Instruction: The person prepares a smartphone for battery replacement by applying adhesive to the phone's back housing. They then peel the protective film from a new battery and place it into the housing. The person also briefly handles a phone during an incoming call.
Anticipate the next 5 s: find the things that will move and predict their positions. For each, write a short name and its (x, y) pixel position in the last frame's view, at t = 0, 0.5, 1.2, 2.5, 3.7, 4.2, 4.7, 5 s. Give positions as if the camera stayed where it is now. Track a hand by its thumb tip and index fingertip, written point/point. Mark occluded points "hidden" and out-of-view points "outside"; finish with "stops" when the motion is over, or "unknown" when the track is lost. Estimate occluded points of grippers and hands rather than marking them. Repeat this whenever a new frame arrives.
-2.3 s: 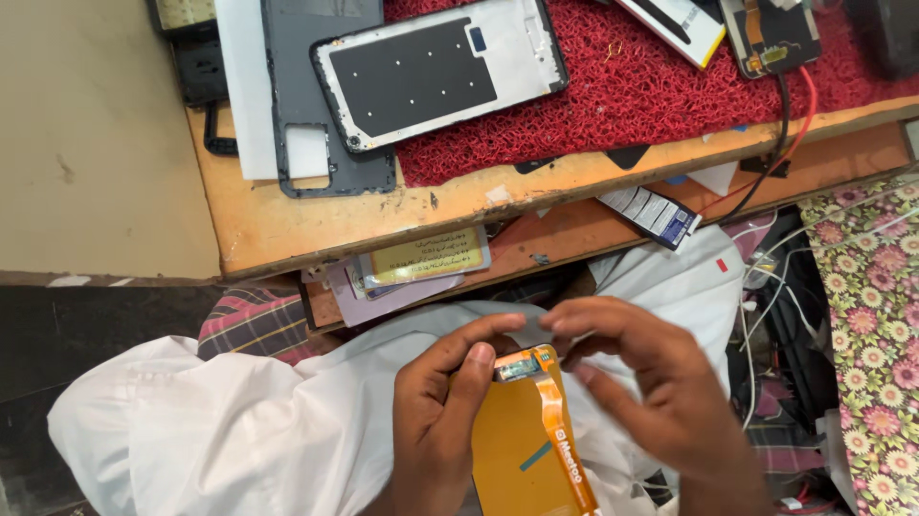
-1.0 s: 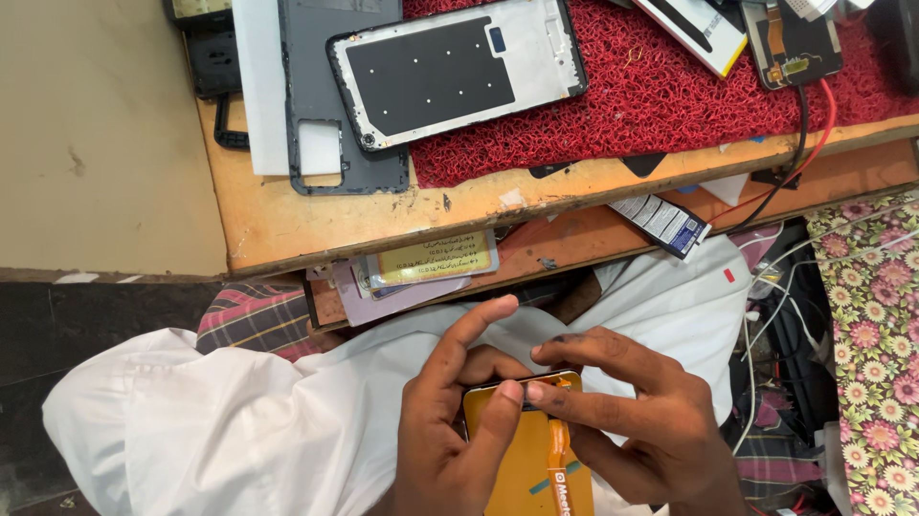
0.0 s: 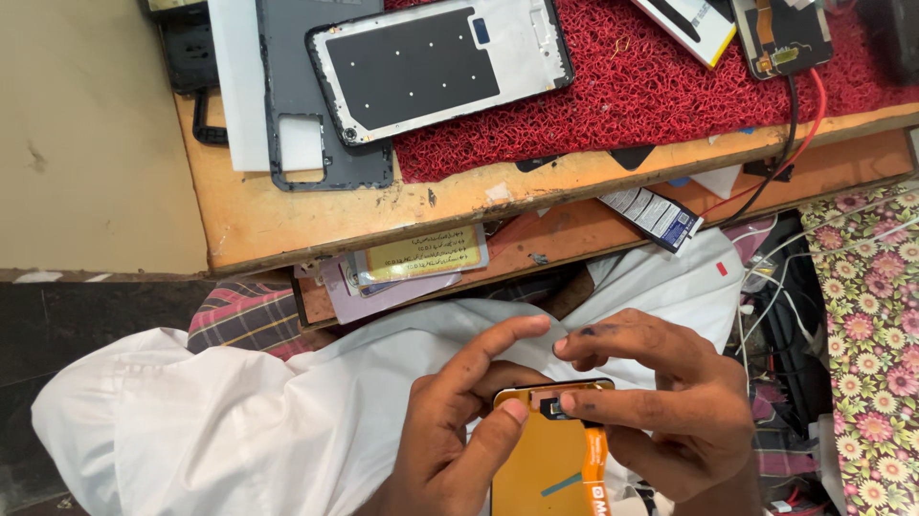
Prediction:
yellow-backed replacement screen with flex cable: (549, 467) (545, 474) (546, 473) (516, 444) (899, 146) outside (873, 37) outside
open phone housing with silver and black plate: (438, 67) (438, 67) (438, 67) (438, 67) (438, 67) (438, 67) (487, 29) outside
left hand: (514, 406)/(537, 326) (532, 404)/(533, 323) (544, 416)/(516, 317) (493, 357)/(482, 298) (442, 40)/outside (392, 172)/outside (487, 130)/outside (548, 23)/outside
right hand: (593, 428)/(570, 394) (585, 438)/(565, 404) (569, 409)/(572, 352) (639, 386)/(643, 354) (809, 321)/(886, 68) outside outside (905, 9)/outside

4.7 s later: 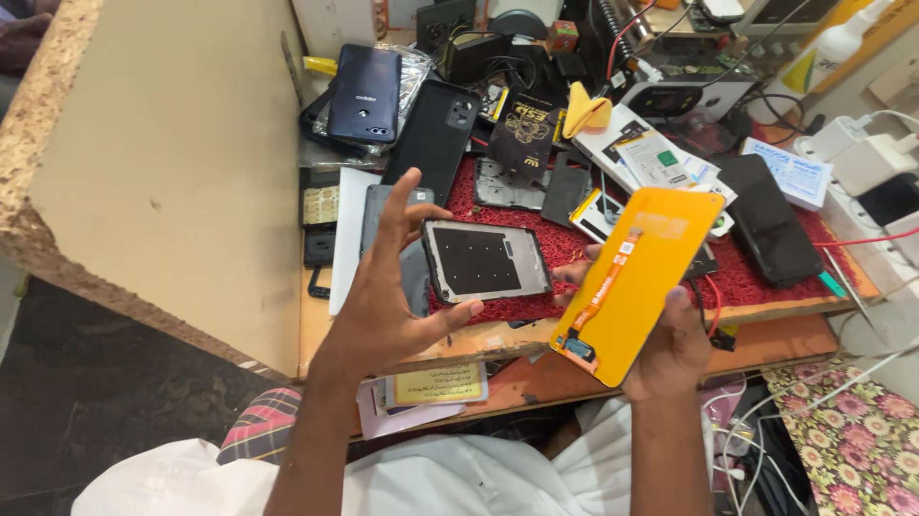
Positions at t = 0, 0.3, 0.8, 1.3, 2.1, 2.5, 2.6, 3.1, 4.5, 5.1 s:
yellow-backed replacement screen with flex cable: (638, 284) (601, 256) (596, 253) (632, 214) (572, 232) (546, 207) (528, 222) (508, 216) stops
open phone housing with silver and black plate: (485, 261) (503, 242) (528, 231) (557, 203) (447, 245) (387, 259) (400, 260) (450, 242) (727, 231) (673, 254)
left hand: (479, 309)/(414, 170) (503, 273)/(474, 167) (540, 248)/(515, 159) (601, 176)/(531, 132) (347, 209)/(418, 145) (242, 229)/(341, 175) (266, 229)/(352, 184) (393, 176)/(387, 174) (636, 383)/(553, 272) (634, 373)/(583, 273)
right hand: (683, 288)/(609, 236) (625, 281)/(574, 232) (623, 272)/(585, 220) (682, 214)/(618, 189) (570, 238)/(575, 234) (564, 183)/(535, 194) (550, 192)/(523, 206) (534, 250)/(523, 218) (668, 381)/(605, 216) (666, 376)/(605, 225)

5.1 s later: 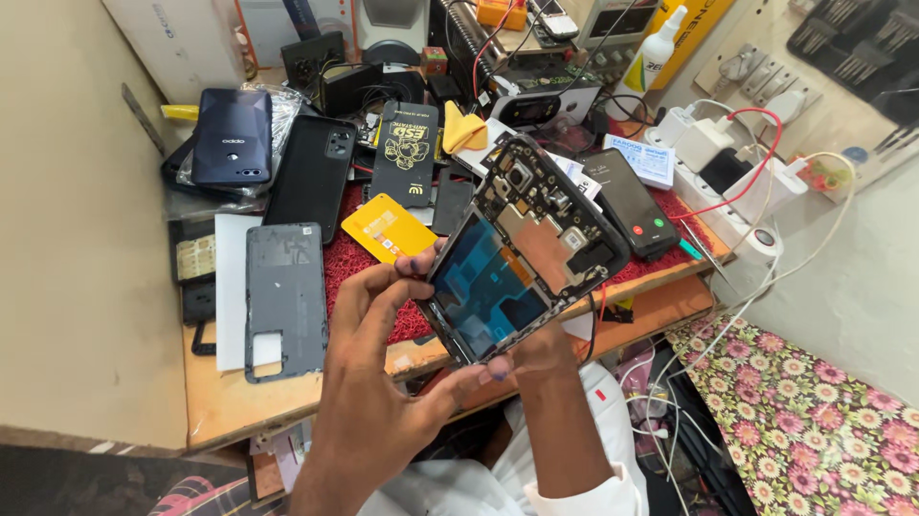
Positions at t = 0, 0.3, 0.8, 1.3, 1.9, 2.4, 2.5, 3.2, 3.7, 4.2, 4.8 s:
open phone housing with silver and black plate: (517, 251) (523, 239) (514, 249) (429, 247) hidden hidden hidden hidden (419, 202) (298, 283) (318, 295)
black smartphone with call screen: (630, 202) (630, 202) (630, 202) (630, 202) (630, 202) (630, 202) (630, 202) (630, 202) (630, 202) (582, 149) (476, 169)
left hand: (484, 367)/(423, 285) (487, 349)/(430, 271) (490, 358)/(444, 294) (400, 230)/(396, 219) (491, 161)/(478, 170) (479, 203)/(474, 210) (485, 203)/(480, 211) (476, 201)/(478, 211) (433, 206)/(456, 211) (246, 254)/(341, 255) (256, 306)/(319, 270)
right hand: (500, 365)/(445, 236) (503, 338)/(456, 230) (501, 343)/(451, 241) (469, 309)/(509, 239) (732, 54)/(709, 62) (690, 170)/(683, 151) (686, 192)/(679, 166) (665, 201)/(674, 178) (631, 213)/(665, 172) (620, 237)/(635, 239) (493, 245)/(536, 203)

